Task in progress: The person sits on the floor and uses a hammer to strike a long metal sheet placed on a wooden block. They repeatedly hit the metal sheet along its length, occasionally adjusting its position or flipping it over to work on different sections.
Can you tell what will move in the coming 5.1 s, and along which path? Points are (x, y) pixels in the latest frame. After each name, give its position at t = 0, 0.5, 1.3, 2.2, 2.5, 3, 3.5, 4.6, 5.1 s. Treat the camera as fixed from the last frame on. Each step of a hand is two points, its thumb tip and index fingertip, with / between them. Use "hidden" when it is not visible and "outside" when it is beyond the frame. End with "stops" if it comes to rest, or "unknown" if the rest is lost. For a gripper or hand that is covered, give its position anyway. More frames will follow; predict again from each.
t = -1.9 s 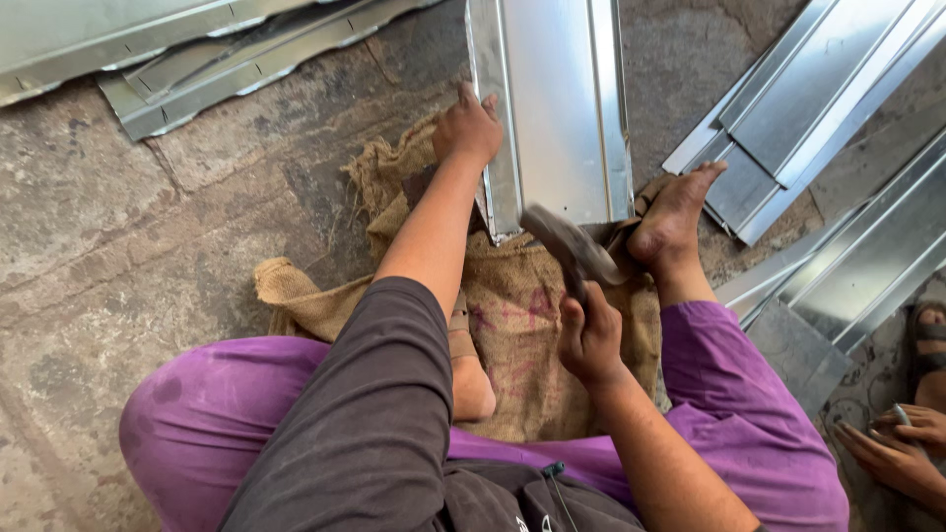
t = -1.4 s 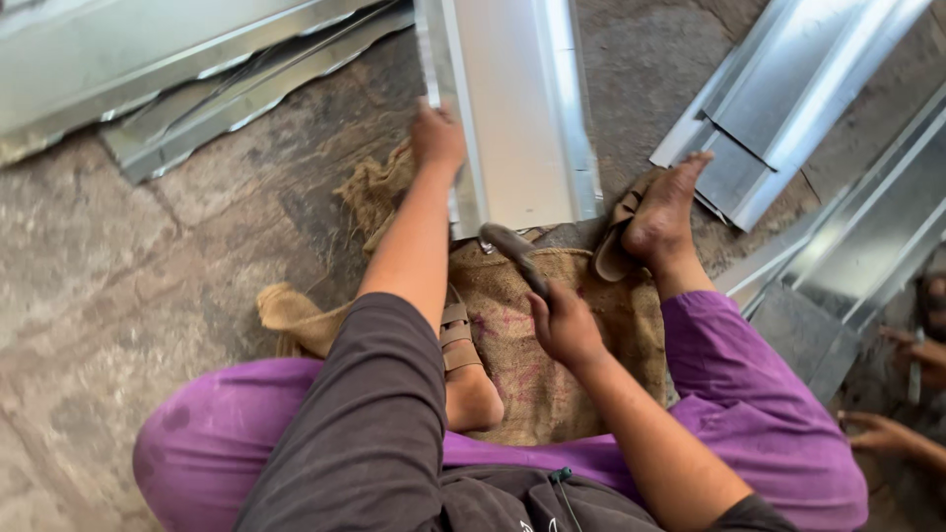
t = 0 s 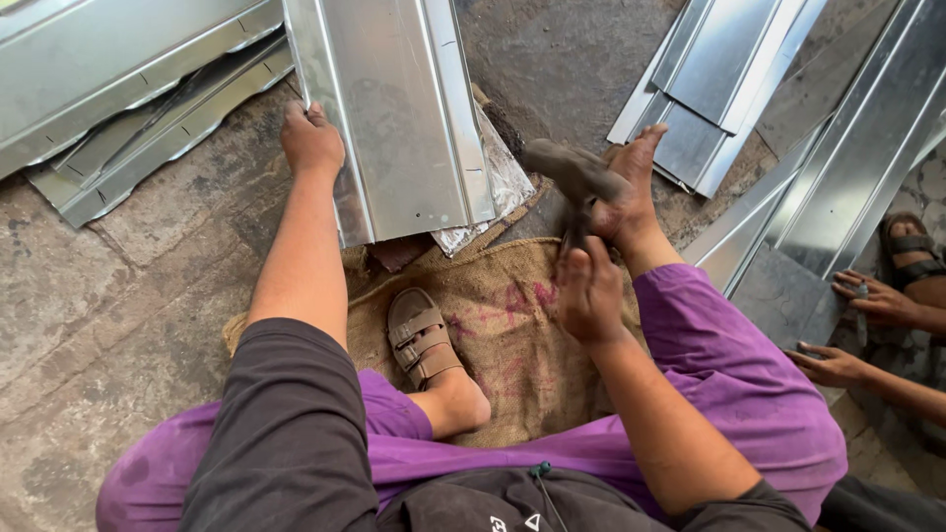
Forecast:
long ribbed metal sheet: (381, 74) (382, 65) (387, 56) (469, 72) (469, 70) (453, 50) (456, 35) (463, 44) (464, 43)
hammer: (578, 210) (570, 244) (540, 230) (476, 230) (558, 250) (478, 244) (501, 273) (618, 307) (479, 231)
left hand: (314, 106)/(311, 109) (316, 107)/(313, 112) (325, 113)/(323, 117) (423, 119)/(411, 135) (425, 120)/(411, 133) (424, 119)/(410, 137) (429, 120)/(417, 138) stops
right hand: (573, 255)/(565, 264) (561, 266)/(560, 272) (553, 251)/(557, 257) (486, 261)/(494, 258) (509, 269)/(515, 260) (488, 271)/(501, 269) (501, 299)/(508, 296) (523, 274)/(521, 264) (488, 257)/(500, 250)

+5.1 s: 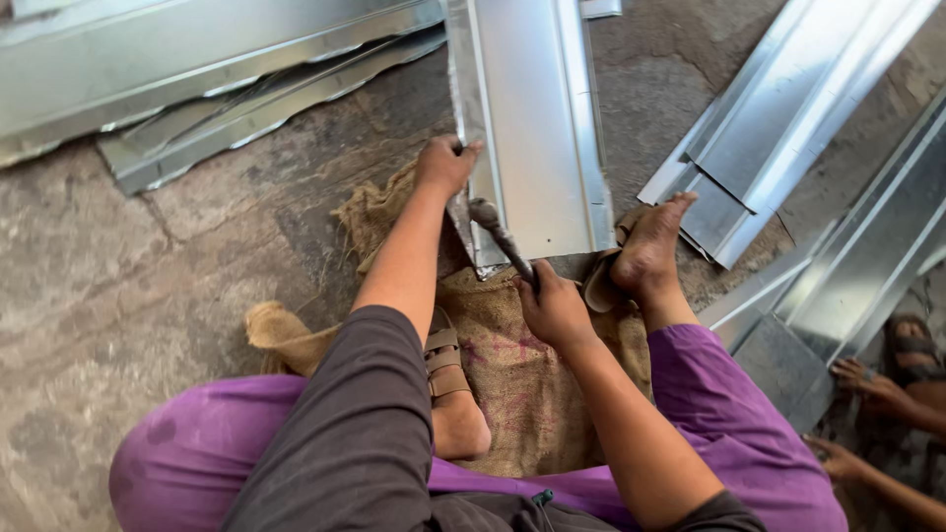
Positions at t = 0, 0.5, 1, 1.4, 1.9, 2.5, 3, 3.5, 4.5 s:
long ribbed metal sheet: (523, 86) (507, 81) (468, 90) (460, 100) (519, 113) (529, 109) (530, 98) (526, 108) (546, 96)
hammer: (513, 254) (586, 342) (585, 341) (582, 334) (574, 331) (573, 329) (604, 310) (638, 282) (883, 433)
left hand: (480, 145)/(465, 158) (446, 144)/(440, 156) (390, 185)/(390, 198) (373, 162)/(372, 175) (383, 140)/(375, 149) (513, 255)/(485, 191) (516, 267)/(496, 226) (504, 285)/(464, 224) (499, 281)/(472, 220)
right hand: (518, 280)/(529, 276) (576, 354)/(576, 362) (571, 341)/(574, 353) (569, 337)/(572, 349) (559, 336)/(564, 351) (558, 333)/(564, 347) (589, 316)/(592, 331) (631, 312)/(637, 306) (753, 385)/(712, 347)

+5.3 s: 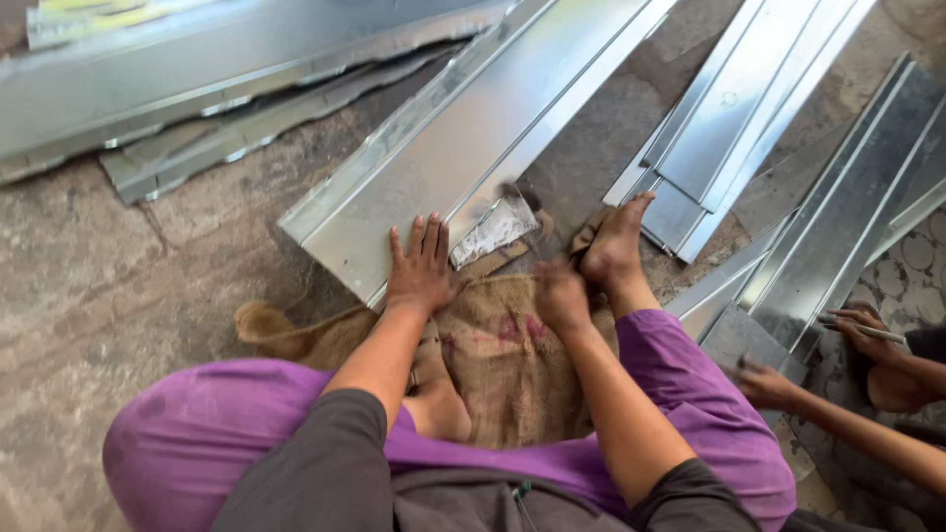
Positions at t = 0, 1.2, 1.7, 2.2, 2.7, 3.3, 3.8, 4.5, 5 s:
long ribbed metal sheet: (510, 96) (505, 91) (519, 88) (508, 103) (525, 117) (499, 135) (499, 163) (514, 151) (481, 145)
hammer: (538, 239) (535, 227) (564, 203) (527, 261) (568, 303) (544, 312) stops
left hand: (466, 276)/(441, 223) (463, 271)/(440, 214) (463, 269)/(442, 213) (462, 276)/(441, 218) (416, 244)/(449, 213) (304, 275)/(336, 234) (371, 303)/(403, 265) (414, 263)/(411, 210) (385, 240)/(428, 200)
right hand: (544, 259)/(543, 256) (542, 246)/(543, 250) (557, 232)/(550, 252) (516, 284)/(530, 276) (553, 313)/(552, 325) (530, 320)/(531, 334) (537, 334)/(546, 329) (540, 334)/(549, 319) (532, 320)/(548, 329)

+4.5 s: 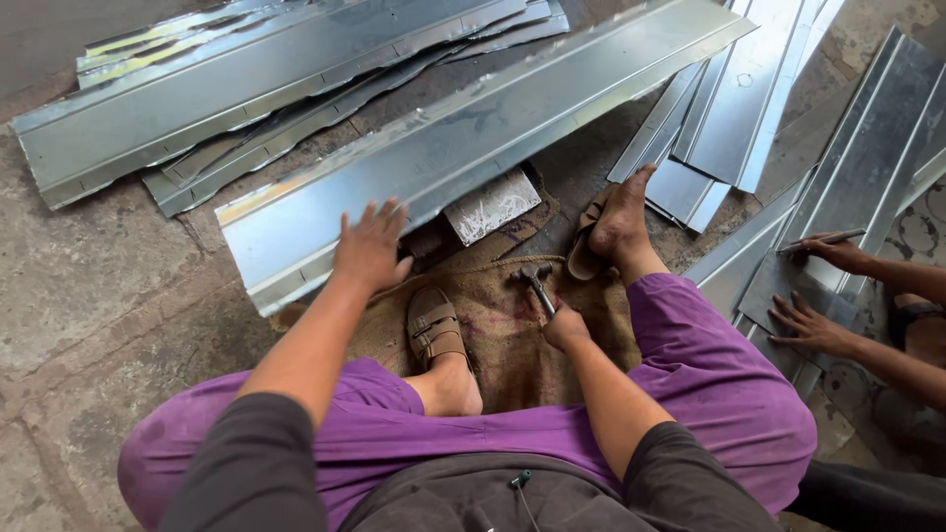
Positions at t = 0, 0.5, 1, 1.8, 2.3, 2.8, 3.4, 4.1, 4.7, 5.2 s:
long ribbed metal sheet: (491, 136) (457, 134) (454, 136) (450, 145) (449, 148) (445, 152) (442, 146) (435, 134) (441, 150) (437, 145)
hammer: (544, 300) (546, 300) (546, 298) (559, 280) (777, 177) (570, 137) (551, 167) (628, 146) (602, 169) (547, 175)
left hand: (405, 256)/(397, 205) (374, 237)/(413, 194) (401, 253)/(422, 228) (353, 248)/(358, 198) (348, 242)/(365, 201) (348, 242)/(357, 200) (343, 244)/(355, 201) (336, 243)/(349, 199) (343, 246)/(359, 203) (346, 243)/(359, 201)
right hand: (547, 319)/(555, 303) (537, 306)/(555, 313) (541, 309)/(556, 315) (552, 297)/(555, 293) (750, 230)/(713, 179) (570, 208)/(588, 184) (553, 217)/(559, 199) (597, 183)/(600, 186) (581, 205)/(582, 207) (547, 232)/(554, 225)

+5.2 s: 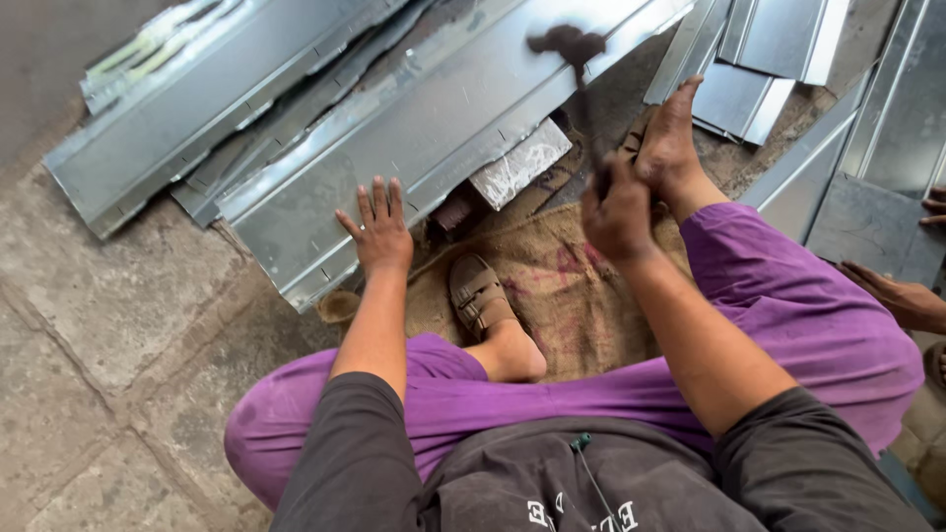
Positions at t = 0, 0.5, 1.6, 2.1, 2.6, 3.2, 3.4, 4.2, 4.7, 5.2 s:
long ribbed metal sheet: (461, 106) (453, 102) (456, 101) (462, 100) (454, 110) (473, 130) (478, 137) (468, 143) (429, 157) (432, 153)
hammer: (587, 118) (568, 143) (591, 137) (556, 190) (592, 204) (587, 246) (594, 248) (616, 169) outside (569, 161)
left hand: (389, 227)/(393, 182) (385, 225)/(386, 182) (385, 226)/(387, 183) (382, 230)/(388, 183) (377, 226)/(409, 191) (325, 290)/(374, 245) (397, 265)/(416, 212) (391, 242)/(431, 206) (414, 236)/(453, 200) (410, 231)/(450, 196)
right hand: (595, 182)/(602, 173) (587, 199)/(592, 184) (592, 201)/(602, 187) (581, 234)/(586, 211) (598, 249)/(594, 245) (583, 269)/(601, 280) (590, 269)/(600, 275) (632, 209)/(639, 184) (862, 136)/(876, 118) (589, 218)/(593, 204)

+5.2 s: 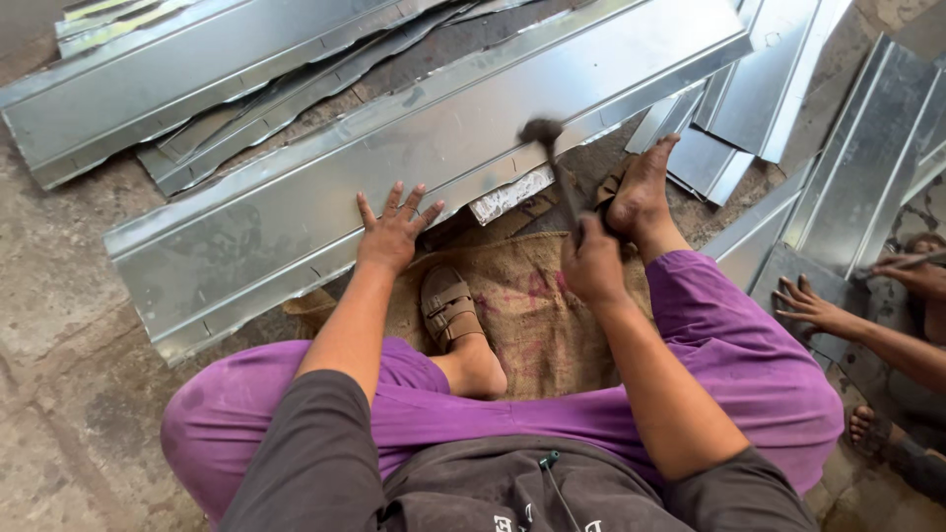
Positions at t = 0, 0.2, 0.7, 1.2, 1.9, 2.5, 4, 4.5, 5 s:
long ribbed metal sheet: (432, 155) (437, 155) (442, 151) (439, 152) (441, 150) (441, 154) (427, 171) (446, 154) (332, 206)
hammer: (562, 185) (813, 132) (598, 152) (565, 212) (604, 155) (582, 173) (549, 224) (582, 297) (565, 316)
left hand: (397, 226)/(442, 200) (399, 229)/(443, 203) (395, 229)/(439, 200) (389, 227)/(435, 197) (390, 225)/(435, 193) (394, 227)/(436, 194) (406, 226)/(435, 195) (414, 218)/(431, 190) (397, 224)/(408, 196)
right hand: (573, 240)/(577, 229) (710, 171)/(704, 176) (590, 206)/(596, 201) (564, 234)/(572, 215) (592, 211)/(595, 207) (583, 221)/(591, 210) (557, 260)/(570, 238) (575, 313)/(581, 317) (526, 188)/(532, 136)

